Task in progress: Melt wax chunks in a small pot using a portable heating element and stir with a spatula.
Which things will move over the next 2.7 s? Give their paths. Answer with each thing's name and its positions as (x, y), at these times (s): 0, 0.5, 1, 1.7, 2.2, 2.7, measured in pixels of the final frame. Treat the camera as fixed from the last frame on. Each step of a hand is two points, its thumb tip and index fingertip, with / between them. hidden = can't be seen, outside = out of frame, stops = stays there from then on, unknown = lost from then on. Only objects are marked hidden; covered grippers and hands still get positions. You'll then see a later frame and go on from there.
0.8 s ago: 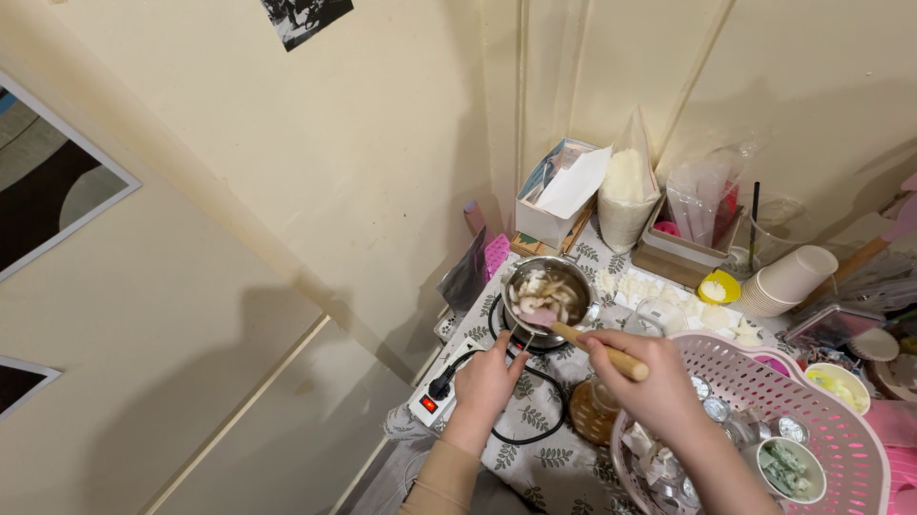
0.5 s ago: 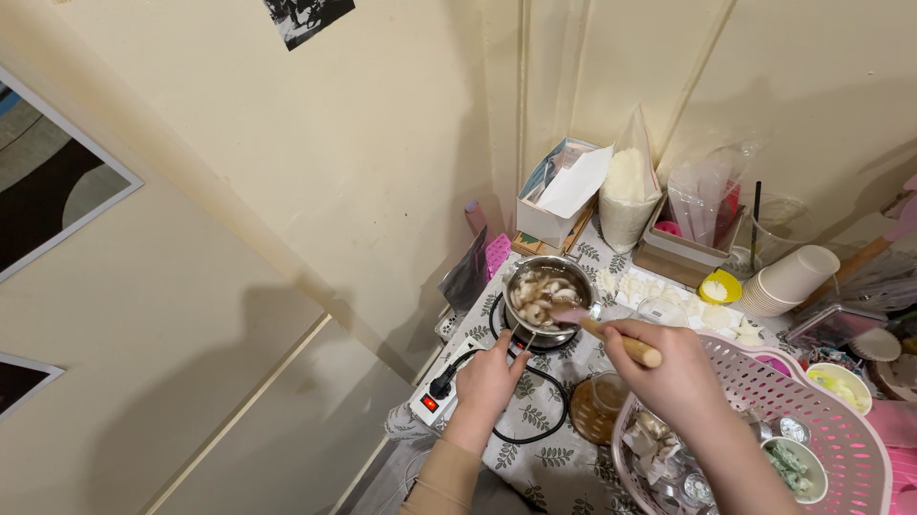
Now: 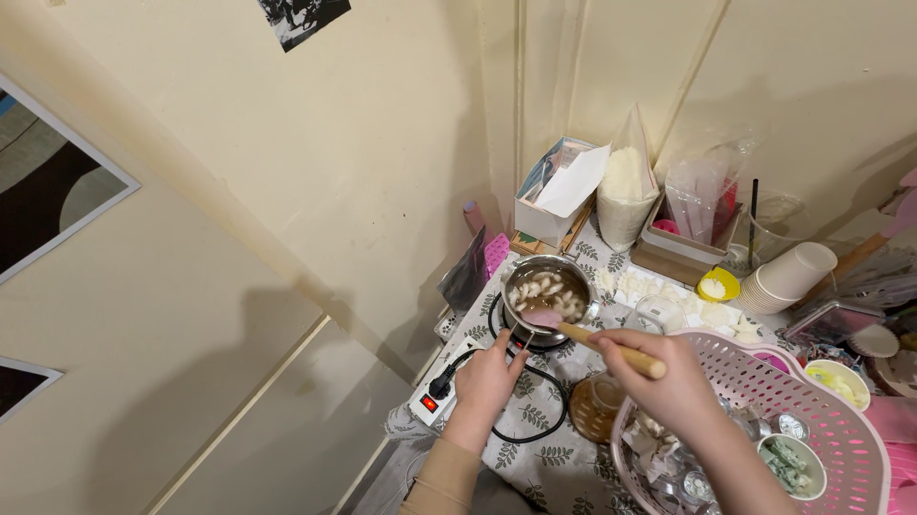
right hand: (600, 347)/(596, 341) (581, 345)/(576, 331) (590, 338)/(589, 333) (604, 333)/(602, 328) (609, 331)/(607, 327) (595, 335)/(590, 326)

